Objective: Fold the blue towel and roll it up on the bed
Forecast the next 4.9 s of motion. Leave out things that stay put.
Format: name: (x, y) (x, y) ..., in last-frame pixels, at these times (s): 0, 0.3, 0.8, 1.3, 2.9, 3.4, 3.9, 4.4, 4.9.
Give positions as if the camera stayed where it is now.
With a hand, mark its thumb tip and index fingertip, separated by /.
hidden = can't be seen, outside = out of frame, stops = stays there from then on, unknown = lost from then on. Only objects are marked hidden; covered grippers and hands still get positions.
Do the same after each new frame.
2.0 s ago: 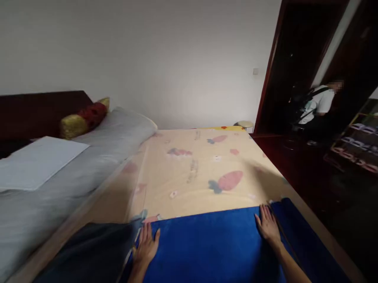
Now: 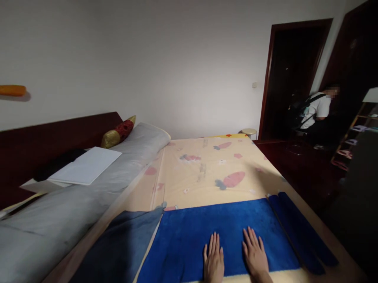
bright blue towel: (216, 237) (216, 237) (216, 237) (216, 237) (218, 223) (228, 214) (223, 252) (215, 191) (223, 227)
left hand: (219, 250)/(219, 235) (219, 250)/(216, 235) (181, 250)/(175, 237) (204, 223)/(202, 213) (216, 203)/(216, 203) (182, 185)/(182, 184) (177, 202)/(174, 200) (182, 201)/(180, 197) (201, 261)/(196, 264)
right hand: (243, 245)/(245, 231) (271, 246)/(274, 232) (262, 243)/(266, 230) (240, 217)/(241, 208) unknown

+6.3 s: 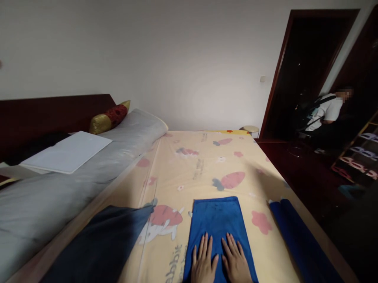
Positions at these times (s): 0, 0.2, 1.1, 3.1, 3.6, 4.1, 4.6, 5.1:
bright blue towel: (219, 238) (219, 238) (215, 220) (219, 250) (219, 247) (219, 243) (219, 250) (219, 243)
left hand: (213, 255)/(212, 238) (208, 232)/(207, 218) (190, 201)/(194, 201) unknown
right hand: (223, 256)/(222, 239) (226, 233)/(226, 219) (236, 197)/(234, 197) unknown

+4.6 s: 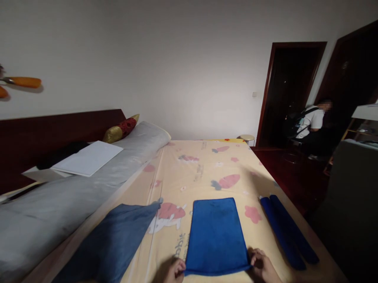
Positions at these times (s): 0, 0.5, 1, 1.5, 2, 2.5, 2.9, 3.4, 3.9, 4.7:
left hand: (188, 273)/(185, 269) (185, 258)/(182, 255) (186, 265)/(188, 260) (206, 270)/(210, 263) (201, 273)/(206, 263) (188, 263)/(190, 264) (209, 268)/(215, 260) (184, 278)/(190, 266) (183, 276)/(189, 272) (210, 271)/(217, 254)
right hand: (252, 267)/(252, 267) (248, 247)/(249, 249) (250, 256)/(248, 253) (228, 279)/(223, 263) (242, 263)/(242, 259) (246, 252)/(247, 254) (228, 269)/(222, 261) (247, 272)/(244, 257) (247, 264)/(246, 261) (222, 273)/(217, 257)

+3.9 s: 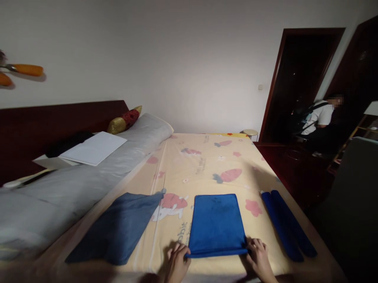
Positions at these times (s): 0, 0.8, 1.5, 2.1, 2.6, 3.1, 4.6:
left hand: (184, 260)/(190, 257) (210, 257)/(217, 243) (197, 252)/(199, 237) (203, 245)/(205, 231) (210, 264)/(219, 251) unknown
right hand: (246, 253)/(244, 250) (221, 260)/(217, 246) (233, 247)/(235, 234) (230, 242)/(231, 230) (223, 260)/(219, 248) (245, 258)/(242, 246) (236, 245)/(234, 233)

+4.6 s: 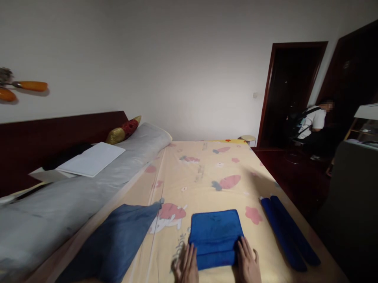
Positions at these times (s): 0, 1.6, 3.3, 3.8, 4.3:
right hand: (238, 256)/(235, 243) (244, 269)/(241, 255) (242, 251)/(238, 243) (240, 256)/(237, 253) (221, 255)/(217, 244)

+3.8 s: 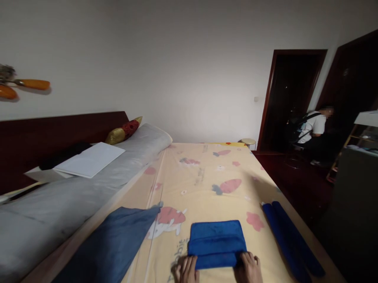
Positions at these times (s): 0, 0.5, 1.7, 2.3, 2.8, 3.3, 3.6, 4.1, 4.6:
bright blue towel: (217, 244) (216, 246) (217, 244) (216, 248) (216, 244) (217, 246) (216, 246) (217, 251) (216, 254)
left hand: (191, 271)/(197, 256) (211, 264)/(217, 250) (206, 243)/(206, 231) (197, 253)/(199, 240) (190, 259)/(197, 249) (202, 262)/(210, 243) unknown
right hand: (242, 264)/(238, 261) (221, 263)/(217, 251) (225, 242)/(228, 232) (238, 248)/(237, 237) (242, 257)/(239, 251) (227, 261)/(224, 245) (235, 260)/(231, 246) (232, 259)/(225, 241) (233, 262)/(229, 242)

